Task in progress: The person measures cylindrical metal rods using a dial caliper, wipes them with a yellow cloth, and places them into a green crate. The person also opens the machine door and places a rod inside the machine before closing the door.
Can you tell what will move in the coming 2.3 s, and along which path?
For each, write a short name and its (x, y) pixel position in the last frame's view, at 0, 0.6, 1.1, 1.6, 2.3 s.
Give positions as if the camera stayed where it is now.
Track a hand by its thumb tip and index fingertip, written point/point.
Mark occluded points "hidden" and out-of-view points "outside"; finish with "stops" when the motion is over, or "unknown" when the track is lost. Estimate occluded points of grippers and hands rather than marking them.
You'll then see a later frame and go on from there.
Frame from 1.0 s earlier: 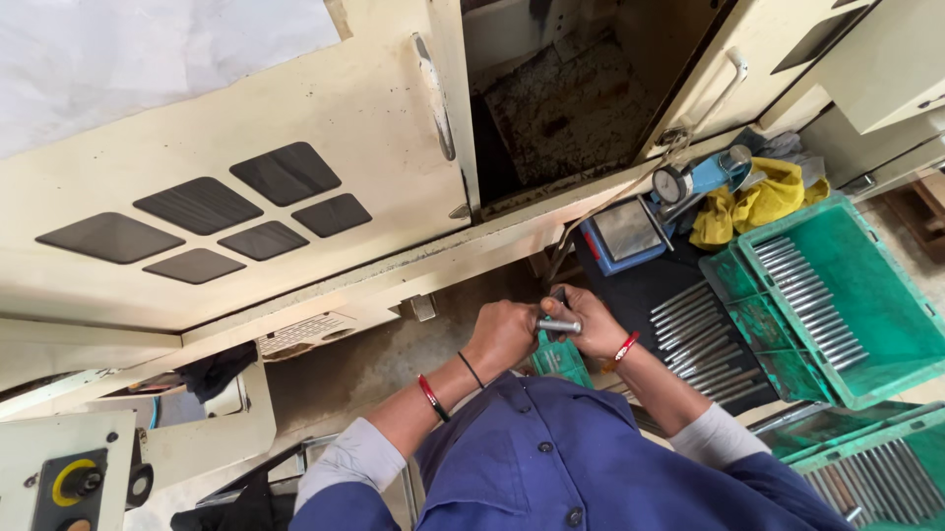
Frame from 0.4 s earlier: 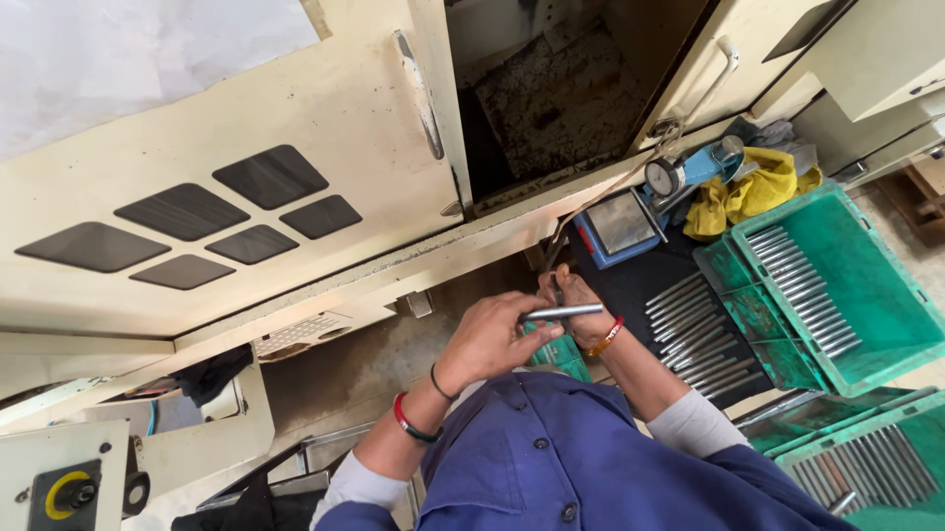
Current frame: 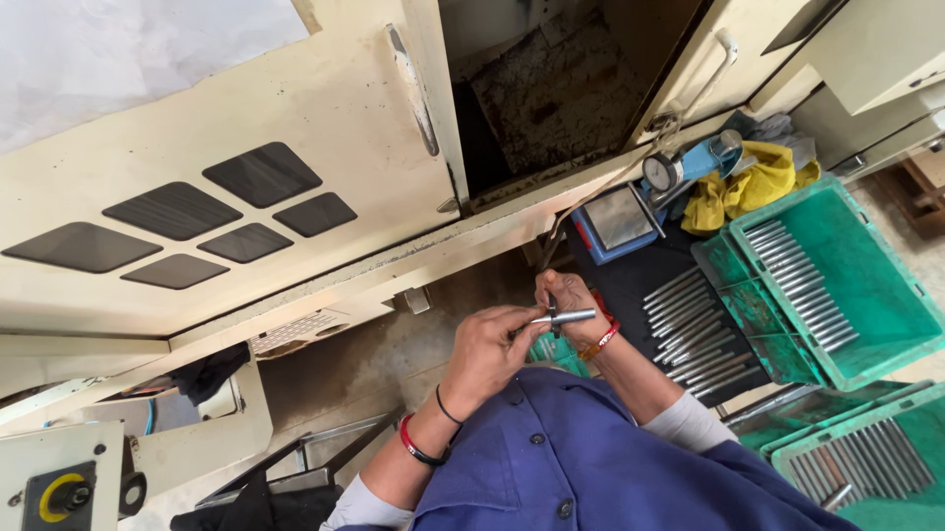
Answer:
cylindrical metal rod: (558, 317) (545, 332) (543, 362) (490, 379) (490, 352)
small metal measuring gauge: (552, 308) (536, 317) (531, 352) (540, 398) (598, 323)
left hand: (545, 325)/(542, 312) (551, 349)/(530, 330) (556, 379)/(523, 378) (490, 383)/(481, 385) (495, 373)/(501, 354)
right hand: (551, 271)/(549, 303) (527, 290)/(535, 322) (527, 331)/(521, 344) (550, 354)/(550, 373) (615, 304)/(602, 305)

